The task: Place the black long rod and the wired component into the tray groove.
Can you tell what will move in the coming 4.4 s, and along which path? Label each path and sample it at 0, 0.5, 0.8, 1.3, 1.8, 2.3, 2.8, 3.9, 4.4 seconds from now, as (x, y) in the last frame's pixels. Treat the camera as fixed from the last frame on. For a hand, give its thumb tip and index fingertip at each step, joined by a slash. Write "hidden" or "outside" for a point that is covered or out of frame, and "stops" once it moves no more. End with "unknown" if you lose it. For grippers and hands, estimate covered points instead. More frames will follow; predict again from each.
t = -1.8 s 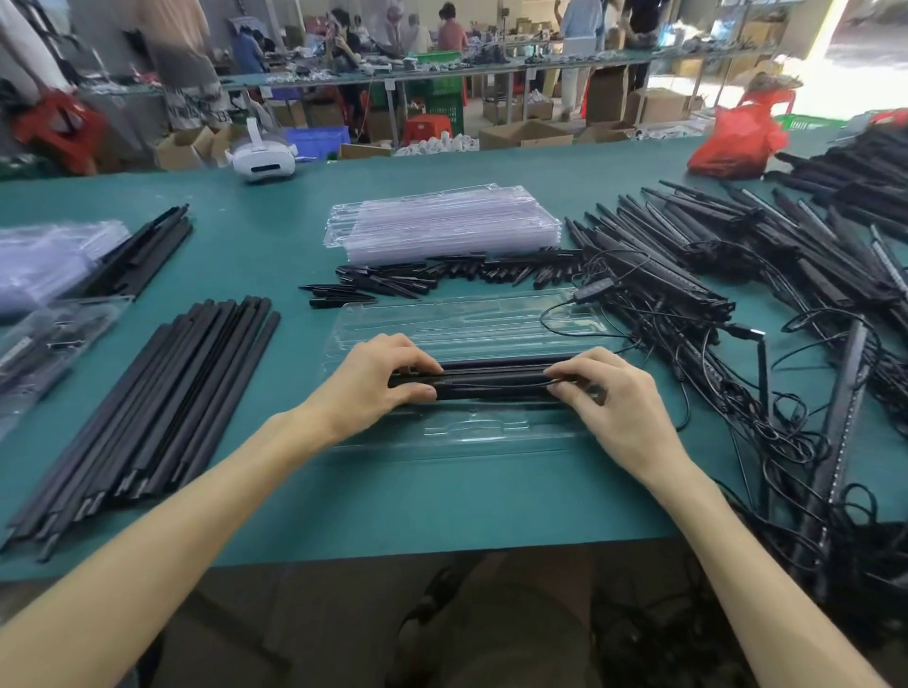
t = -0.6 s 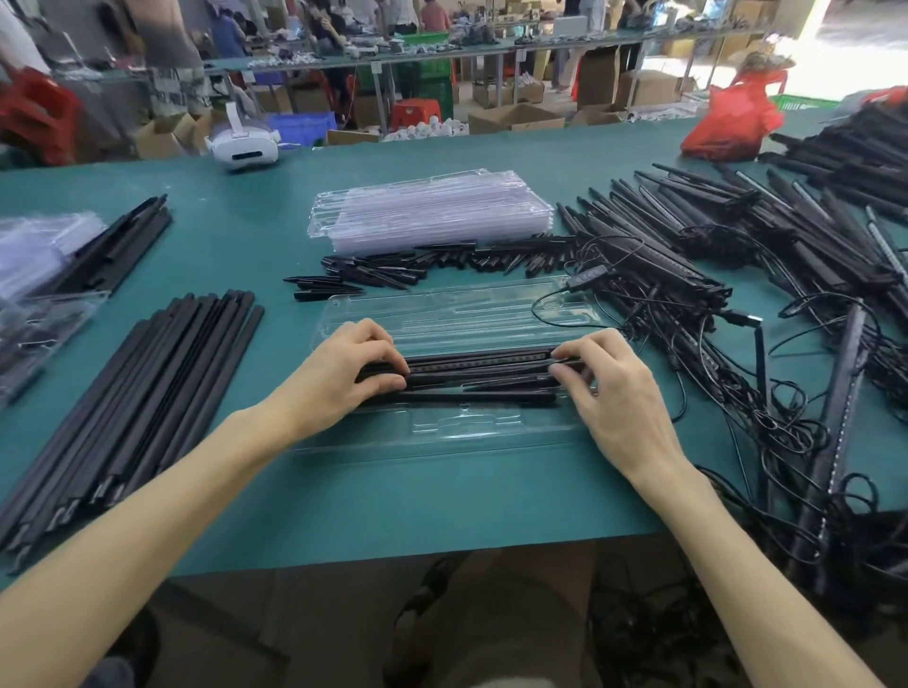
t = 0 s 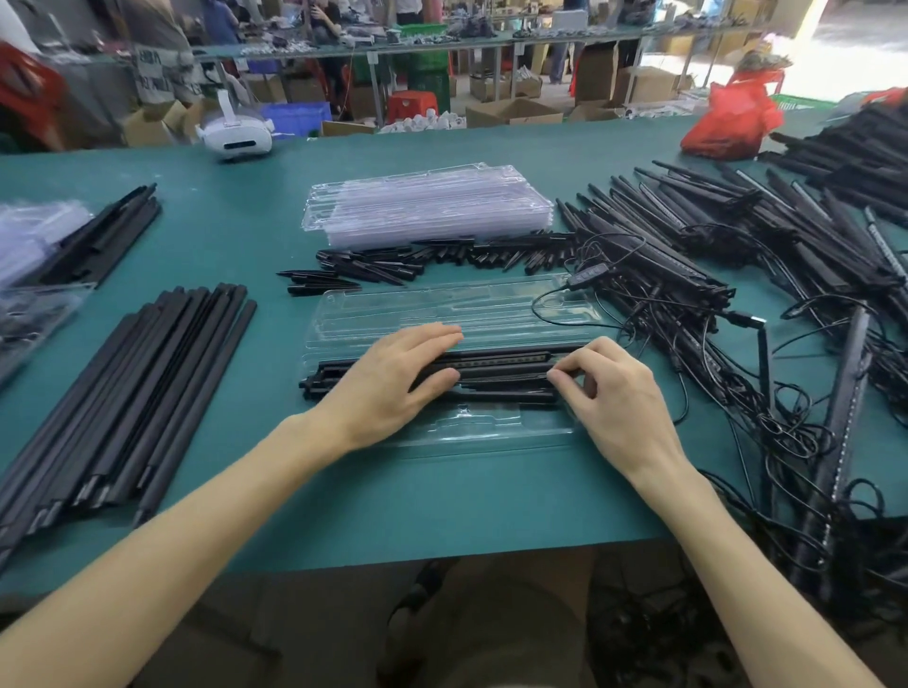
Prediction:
clear plastic clamshell tray: (447, 362) (445, 362) (409, 357) stops
bunch of long black rods: (451, 376) (447, 377) (412, 373) stops
black cable with inline controller: (589, 274) (589, 274) (589, 274) (587, 281) (586, 279) (590, 278) (587, 279) (592, 282) (569, 298)
left hand: (455, 372)/(460, 335) (485, 358)/(487, 319) (439, 356)/(448, 319) (444, 365)/(443, 320) (474, 359)/(468, 315) (515, 369)/(501, 325) (504, 383)/(513, 343) (496, 379)/(514, 353) (489, 344)/(510, 356)
right hand: (553, 371)/(556, 378) (552, 371)/(555, 369) (575, 365)/(567, 357) (549, 382)/(575, 389) (539, 392)/(566, 396) (600, 332)/(604, 333) (582, 360)/(594, 330) (612, 367)/(601, 324) (535, 385)/(513, 360)

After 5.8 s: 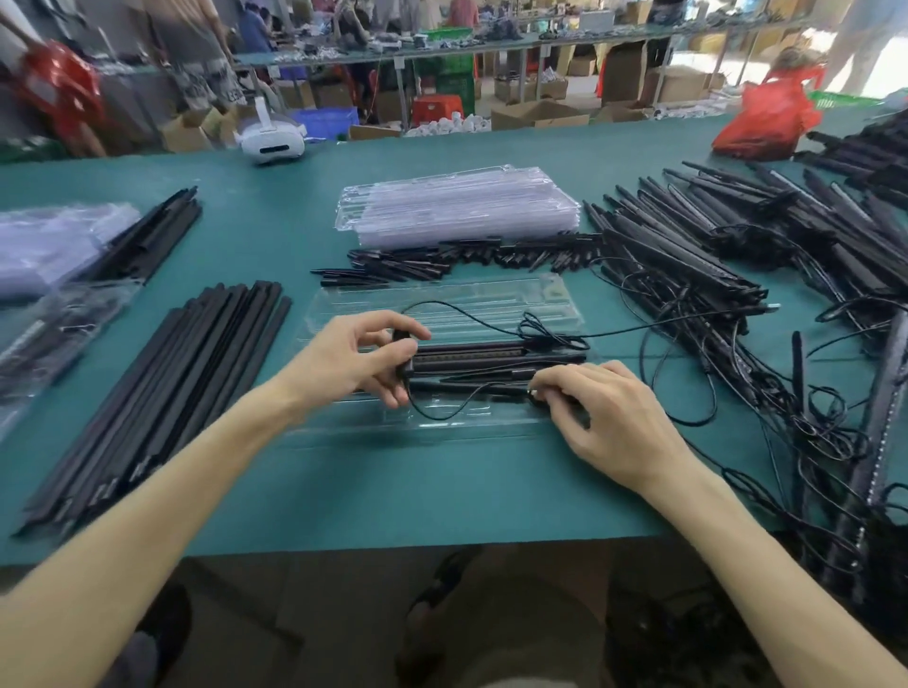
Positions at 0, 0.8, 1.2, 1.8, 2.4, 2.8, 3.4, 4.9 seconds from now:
black cable with inline controller: (403, 355) (381, 393) (442, 397) (450, 406) (440, 414) stops
left hand: (413, 347)/(429, 334) (388, 414)/(377, 393) (443, 409)/(448, 389) (435, 425)/(441, 404) (437, 419)/(432, 408) (443, 410)/(434, 403) (443, 413)/(436, 407) (439, 418)/(425, 403)

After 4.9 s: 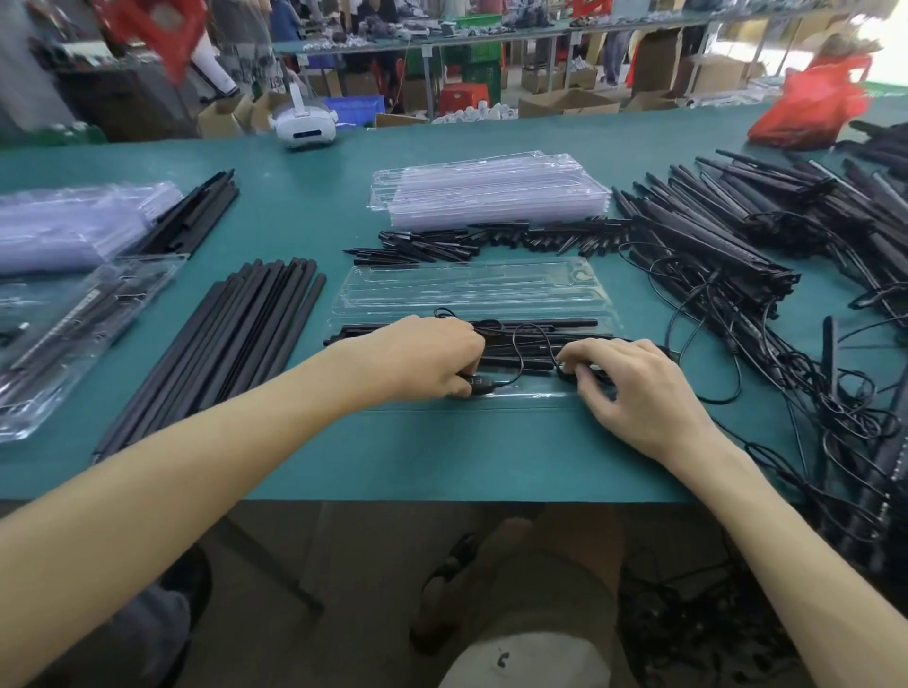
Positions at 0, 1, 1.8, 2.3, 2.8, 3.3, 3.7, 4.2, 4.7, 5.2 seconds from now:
left hand: (469, 387)/(457, 373) (469, 390)/(465, 373) (471, 383)/(465, 376) (504, 334)/(508, 320) (524, 330)/(520, 324) (550, 335)/(548, 335) (561, 391)/(565, 382) (571, 380)/(568, 374) (570, 386)/(568, 371) (554, 350)/(562, 341)
right hand: (583, 373)/(567, 361) (583, 370)/(567, 359) (582, 370)/(566, 359) (583, 372)/(566, 358) (590, 367)/(569, 348) (590, 364)/(584, 338) (605, 353)/(621, 346) (605, 345)/(619, 342) (591, 360)/(598, 359) (569, 373)/(585, 373)

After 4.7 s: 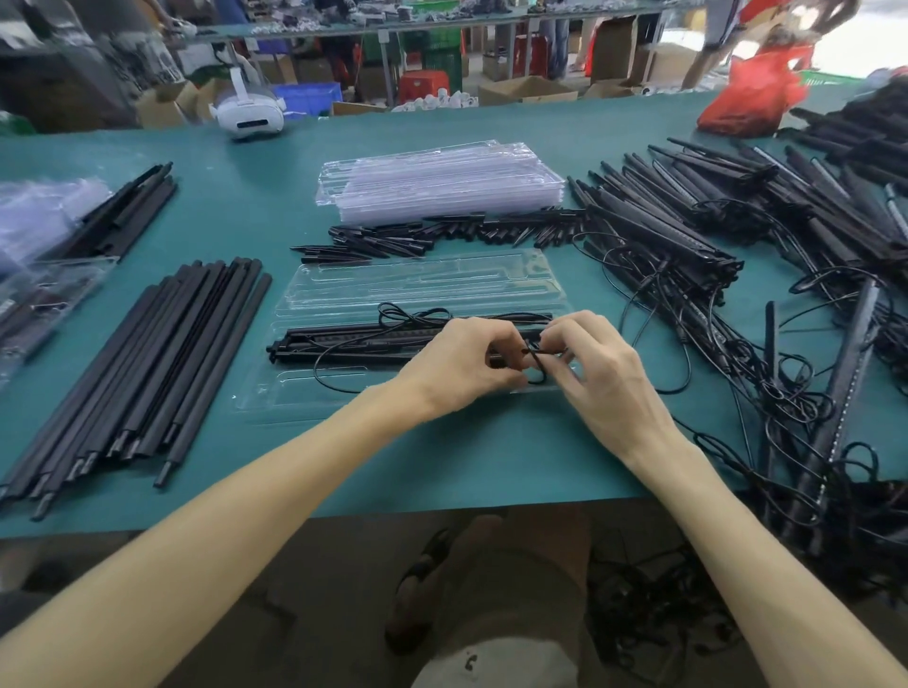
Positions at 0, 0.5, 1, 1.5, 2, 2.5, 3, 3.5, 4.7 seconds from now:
left hand: (524, 384)/(520, 368) (506, 348)/(514, 338) (517, 344)/(530, 339) (545, 364)/(533, 339) (544, 366)/(529, 344) (543, 368)/(535, 345) (545, 368)/(533, 355) (542, 370)/(531, 358) (528, 370)/(527, 362)
right hand: (543, 357)/(549, 355) (522, 370)/(538, 369) (564, 341)/(553, 330) (576, 336)/(556, 319) (567, 337)/(566, 312) (545, 359)/(549, 354) (541, 358)/(554, 373) (546, 359)/(559, 373) (540, 363)/(554, 374)

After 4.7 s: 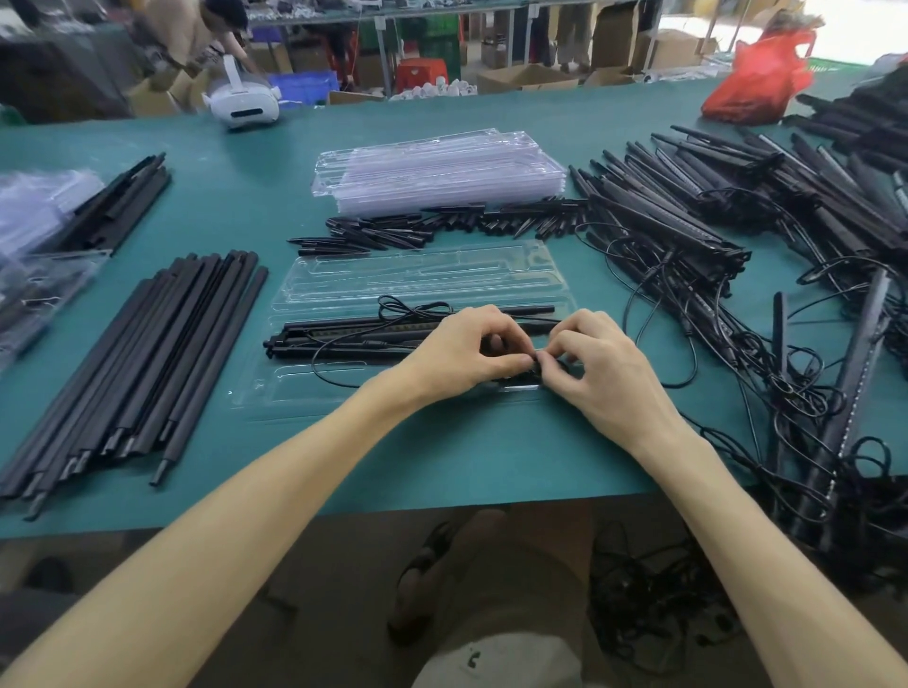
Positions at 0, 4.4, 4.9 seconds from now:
black cable with inline controller: (418, 382) hidden (445, 384)
right hand: (543, 357)/(557, 368) (463, 272)/(438, 254) (544, 314)/(526, 302)

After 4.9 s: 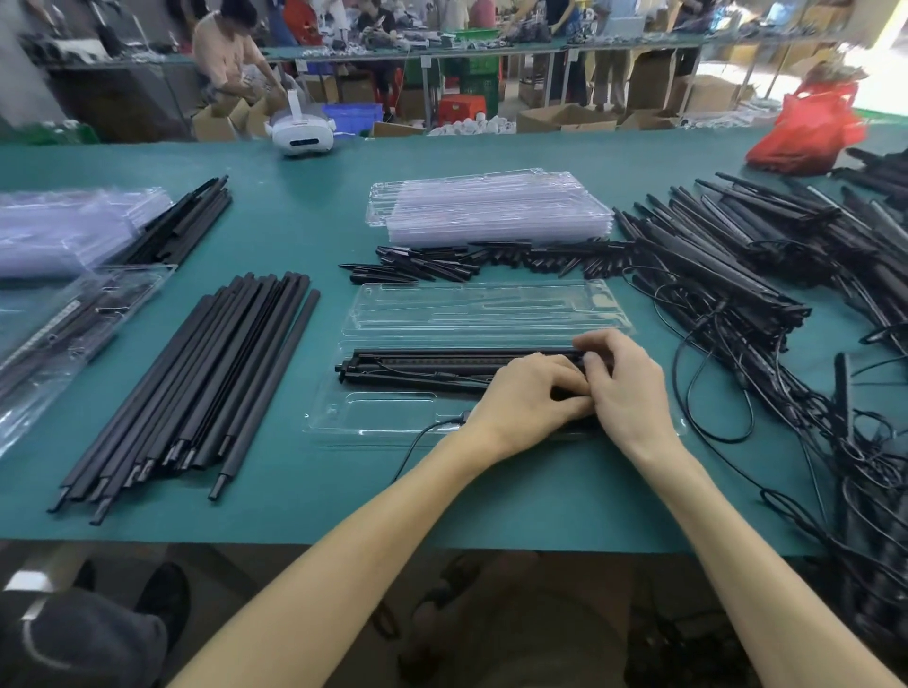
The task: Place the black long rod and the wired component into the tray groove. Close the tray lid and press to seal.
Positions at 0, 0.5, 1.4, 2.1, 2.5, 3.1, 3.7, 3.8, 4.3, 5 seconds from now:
black cable with inline controller: (490, 418) (495, 420) (564, 397) (564, 397) (564, 397) (564, 397) (564, 397) (564, 397) hidden hidden
right hand: (595, 356)/(576, 343) (582, 359)/(571, 349) (590, 371)/(575, 351) (608, 358)/(580, 345) (613, 362)/(581, 346) (577, 313)/(564, 296) (501, 253)/(496, 232) (499, 257)/(497, 238) (471, 286)/(477, 275) (463, 276)/(478, 276)

